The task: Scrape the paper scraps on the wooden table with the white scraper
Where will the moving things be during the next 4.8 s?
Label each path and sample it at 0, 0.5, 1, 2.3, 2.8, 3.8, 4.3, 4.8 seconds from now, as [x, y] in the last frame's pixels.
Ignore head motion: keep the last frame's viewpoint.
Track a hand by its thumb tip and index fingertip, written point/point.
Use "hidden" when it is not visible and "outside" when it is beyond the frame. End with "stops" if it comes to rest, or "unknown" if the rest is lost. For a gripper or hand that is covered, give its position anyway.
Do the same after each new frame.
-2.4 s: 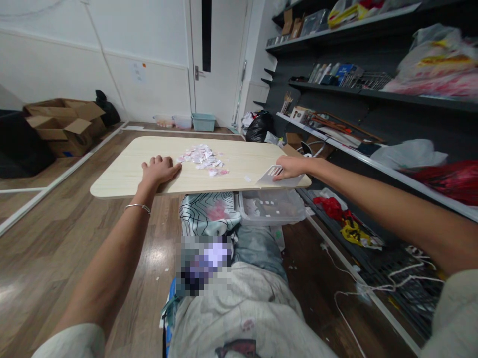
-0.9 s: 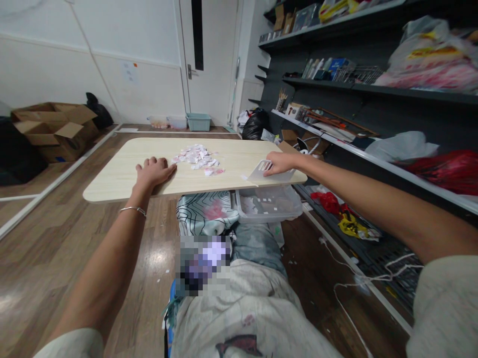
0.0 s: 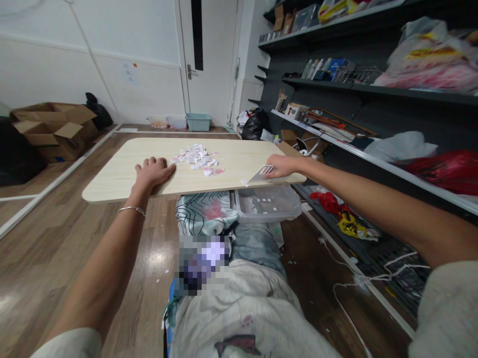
white slotted plastic scraper: [266, 177] [266, 176] [265, 175] [264, 172] [266, 169] [267, 164] [266, 165] [266, 169]
right hand: [263, 179]/[271, 177] [262, 180]/[274, 178] [261, 180]/[272, 177] [260, 178]/[272, 174] [260, 173]/[267, 168] [259, 169]/[258, 162] [258, 171]/[259, 164] [261, 175]/[261, 172]

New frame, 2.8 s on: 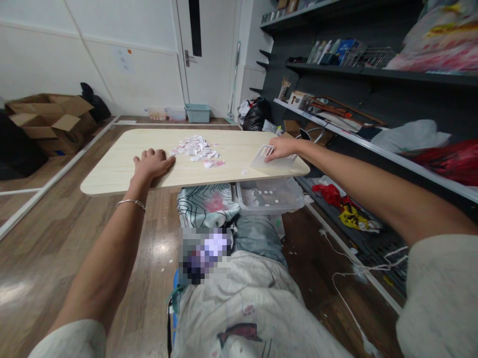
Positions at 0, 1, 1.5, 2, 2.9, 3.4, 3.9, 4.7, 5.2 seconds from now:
white slotted plastic scraper: [269, 161] [269, 155] [269, 157] [269, 161] [267, 165] [267, 166] [257, 166] [268, 158] [271, 157]
right hand: [262, 165]/[269, 160] [262, 161]/[260, 153] [260, 163]/[261, 155] [263, 167]/[264, 164] [267, 172]/[269, 173] [267, 175]/[268, 174] [257, 174]/[257, 173] [257, 166]/[258, 158] [254, 156]/[263, 148]

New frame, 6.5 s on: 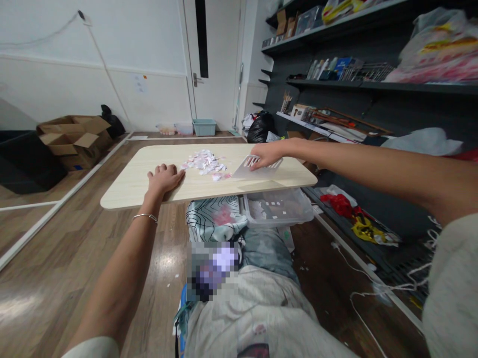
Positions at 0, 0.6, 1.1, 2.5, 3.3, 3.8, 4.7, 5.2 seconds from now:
white slotted plastic scraper: [255, 169] [240, 174] [250, 175] [275, 175] [265, 175] [262, 178] [251, 177] [266, 173]
right hand: [249, 173]/[252, 169] [233, 175]/[236, 169] [245, 178]/[246, 169] [271, 178]/[274, 177] [261, 178]/[264, 175] [256, 179]/[257, 172] [249, 180]/[247, 172] [263, 178]/[264, 167]

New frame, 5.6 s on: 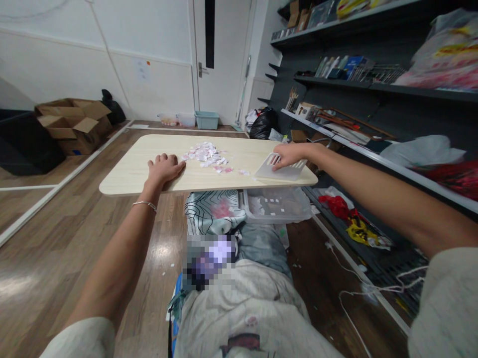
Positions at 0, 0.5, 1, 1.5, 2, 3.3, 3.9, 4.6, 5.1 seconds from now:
white slotted plastic scraper: [278, 168] [276, 172] [276, 169] [275, 175] [275, 175] [276, 172] [274, 174] [267, 171] [268, 174]
right hand: [272, 173]/[275, 167] [272, 175]/[276, 170] [266, 173]/[269, 168] [278, 179]/[283, 176] [272, 177]/[280, 175] [276, 173]/[280, 171] [277, 176]/[282, 173] [267, 174]/[275, 166] [259, 170]/[273, 164]

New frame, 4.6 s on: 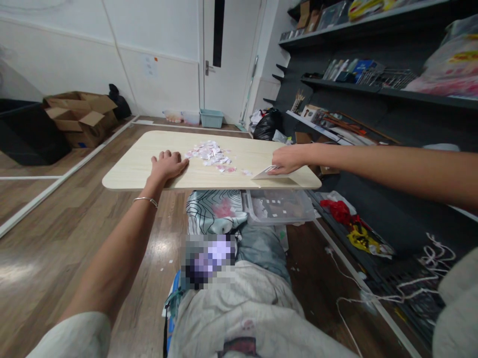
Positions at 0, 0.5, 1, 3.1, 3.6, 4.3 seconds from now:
white slotted plastic scraper: [270, 173] [271, 176] [273, 165] [288, 172] [290, 174] [276, 190]
right hand: [270, 176]/[278, 169] [262, 172]/[277, 166] [272, 169]/[280, 162] [270, 158]/[274, 154] [275, 169]/[278, 158] [266, 177]/[262, 170]

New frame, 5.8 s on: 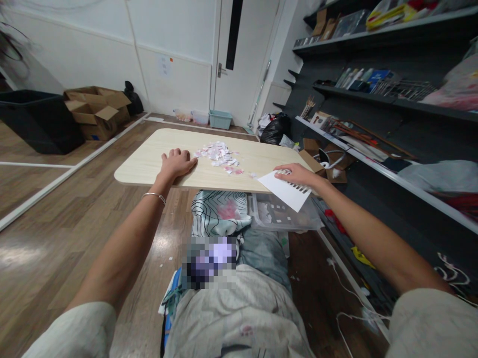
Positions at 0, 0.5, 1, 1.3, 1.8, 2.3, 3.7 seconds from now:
white slotted plastic scraper: [285, 189] [297, 193] [293, 188] [284, 187] [276, 195] [274, 196] [276, 191]
right hand: [274, 175]/[273, 171] [283, 179]/[282, 175] [280, 174]/[280, 171] [273, 174]/[272, 170] [263, 182]/[261, 177] [261, 183]/[258, 178] [267, 177]/[264, 173]

